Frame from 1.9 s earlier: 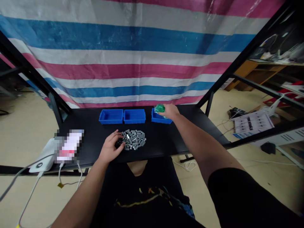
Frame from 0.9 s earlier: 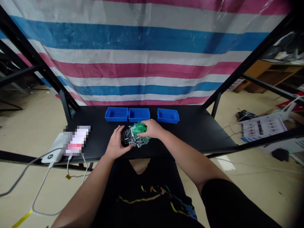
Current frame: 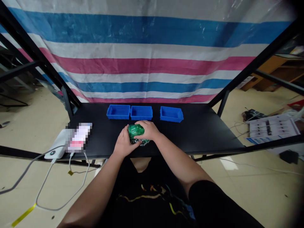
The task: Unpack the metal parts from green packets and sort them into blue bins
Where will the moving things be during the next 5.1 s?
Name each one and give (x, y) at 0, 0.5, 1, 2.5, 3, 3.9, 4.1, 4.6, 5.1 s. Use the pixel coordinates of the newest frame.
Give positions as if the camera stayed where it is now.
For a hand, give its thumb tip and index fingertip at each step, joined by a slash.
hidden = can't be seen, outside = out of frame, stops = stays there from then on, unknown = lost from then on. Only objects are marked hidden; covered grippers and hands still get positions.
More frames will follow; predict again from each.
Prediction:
bunch of green packets: (136, 132) (136, 132) (139, 133) (142, 132) (142, 132) (143, 132) (143, 132) (141, 134) (140, 134)
left hand: (140, 142)/(129, 125) (139, 140)/(124, 122) (138, 140)/(135, 127) (135, 141)/(137, 139) (132, 139)/(132, 139) (138, 143)/(139, 138) (138, 143)/(139, 138) (138, 151)/(137, 146) (138, 152)/(137, 148)
right hand: (135, 138)/(135, 125) (138, 133)/(139, 124) (143, 127)/(143, 127) (154, 147)/(153, 144) (153, 147)/(153, 143) (146, 154)/(147, 144) (143, 151)/(143, 144) (146, 149)/(148, 146) (148, 148)/(148, 146)

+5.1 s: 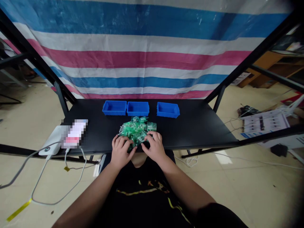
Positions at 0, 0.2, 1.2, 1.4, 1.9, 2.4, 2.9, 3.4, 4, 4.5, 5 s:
blue plastic bin: (168, 110) (168, 110) (168, 110) (168, 110) (168, 110) (168, 110) (168, 110) (166, 111) (160, 111) stops
small green packet: hidden hidden hidden hidden hidden hidden hidden hidden hidden (131, 151) (145, 142)
left hand: (134, 147)/(133, 143) (135, 147)/(134, 143) (132, 149)/(137, 148) (132, 148)/(137, 148) (136, 146)/(139, 142) (139, 145)/(141, 141) (142, 148)/(143, 141) (143, 151)/(141, 143) (135, 154)/(137, 148) (125, 156)/(127, 156) (132, 160)/(133, 160)
right hand: (144, 143)/(144, 141) (143, 144)/(143, 141) (143, 143)/(144, 144) (144, 142)/(144, 143) (144, 144)/(145, 140) (145, 145)/(145, 141) (158, 134)/(159, 128) (169, 118)/(170, 114) (166, 119)/(170, 109) (162, 142)/(162, 137) (148, 146)/(147, 141)

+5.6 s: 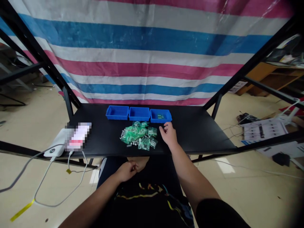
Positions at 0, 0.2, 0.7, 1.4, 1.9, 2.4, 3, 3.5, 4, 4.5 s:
small green packet: (144, 144) (144, 144) (149, 143) (161, 116) (161, 116) hidden hidden hidden hidden hidden
small green packet: (153, 143) (153, 143) (153, 143) (153, 143) (156, 139) (165, 114) (163, 116) hidden hidden hidden
small green packet: (152, 132) (152, 132) (152, 132) (152, 132) (152, 132) (152, 132) (155, 130) (161, 118) (162, 115) hidden
small green packet: hidden hidden hidden hidden hidden hidden hidden (154, 133) (154, 133) (157, 127)
left hand: (136, 171)/(139, 168) (138, 171)/(140, 169) (139, 157)/(140, 158) (125, 136)/(125, 135) (124, 136)/(124, 135) (124, 136)/(125, 136) (124, 136)/(125, 136) (125, 136)/(125, 136) (125, 136)/(125, 134) (128, 137)/(126, 134)
right hand: (160, 126)/(163, 125) (156, 141)/(157, 138) (147, 146)/(147, 141) (160, 128)/(162, 130) (154, 142)/(155, 137) (164, 117)/(171, 118) (154, 134)/(156, 127) (161, 120)/(163, 119) (155, 137)/(154, 129) (159, 126)/(159, 126)

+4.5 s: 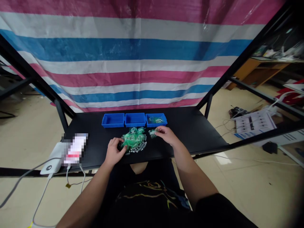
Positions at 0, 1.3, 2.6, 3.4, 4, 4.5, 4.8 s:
small green packet: hidden hidden hidden hidden hidden (138, 128) (156, 120)
left hand: (125, 145)/(124, 143) (134, 147)/(132, 142) (130, 146)/(127, 140) (134, 154)/(130, 146) (129, 151)/(130, 149) (125, 139)/(124, 136) (125, 145)/(124, 140)
right hand: (155, 132)/(155, 131) (154, 118)/(159, 116) (149, 133)/(149, 130) (151, 122)/(152, 122) (151, 135)/(151, 132) (141, 129)/(142, 128) (155, 122)/(159, 117)

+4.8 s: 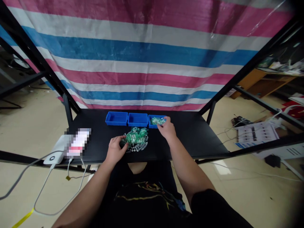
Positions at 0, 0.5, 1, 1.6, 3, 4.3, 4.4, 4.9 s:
small green packet: hidden (140, 138) (136, 135) (139, 121) hidden hidden hidden hidden
left hand: (126, 142)/(126, 137) (129, 141)/(126, 135) (129, 149)/(126, 142) (129, 151)/(128, 146) (127, 150)/(126, 146) (127, 149)/(126, 147) (127, 149)/(126, 146) (127, 149)/(123, 146)
right hand: (157, 123)/(162, 118) (139, 143)/(140, 135) (136, 139)/(134, 133) (142, 122)/(143, 120) (133, 127)/(134, 125) (148, 128)/(147, 126) (137, 137)/(135, 133) (127, 137)/(126, 136)

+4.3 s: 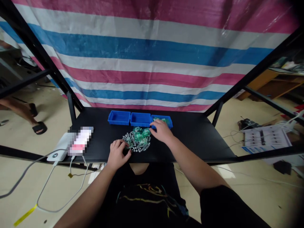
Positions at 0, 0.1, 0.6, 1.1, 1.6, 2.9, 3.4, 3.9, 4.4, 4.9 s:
small green packet: hidden hidden (129, 136) (166, 120) hidden hidden hidden hidden hidden hidden
small green packet: hidden hidden hidden hidden hidden hidden (147, 131) (147, 132) (164, 115) (162, 121)
right hand: (150, 129)/(149, 126) (140, 138)/(137, 134) (129, 137)/(128, 137) (166, 119)/(165, 118) (152, 136)/(148, 132) (159, 121)/(157, 118) (154, 127)/(152, 125) (150, 134)/(148, 135) (167, 120)/(165, 119) (165, 124)/(164, 125)

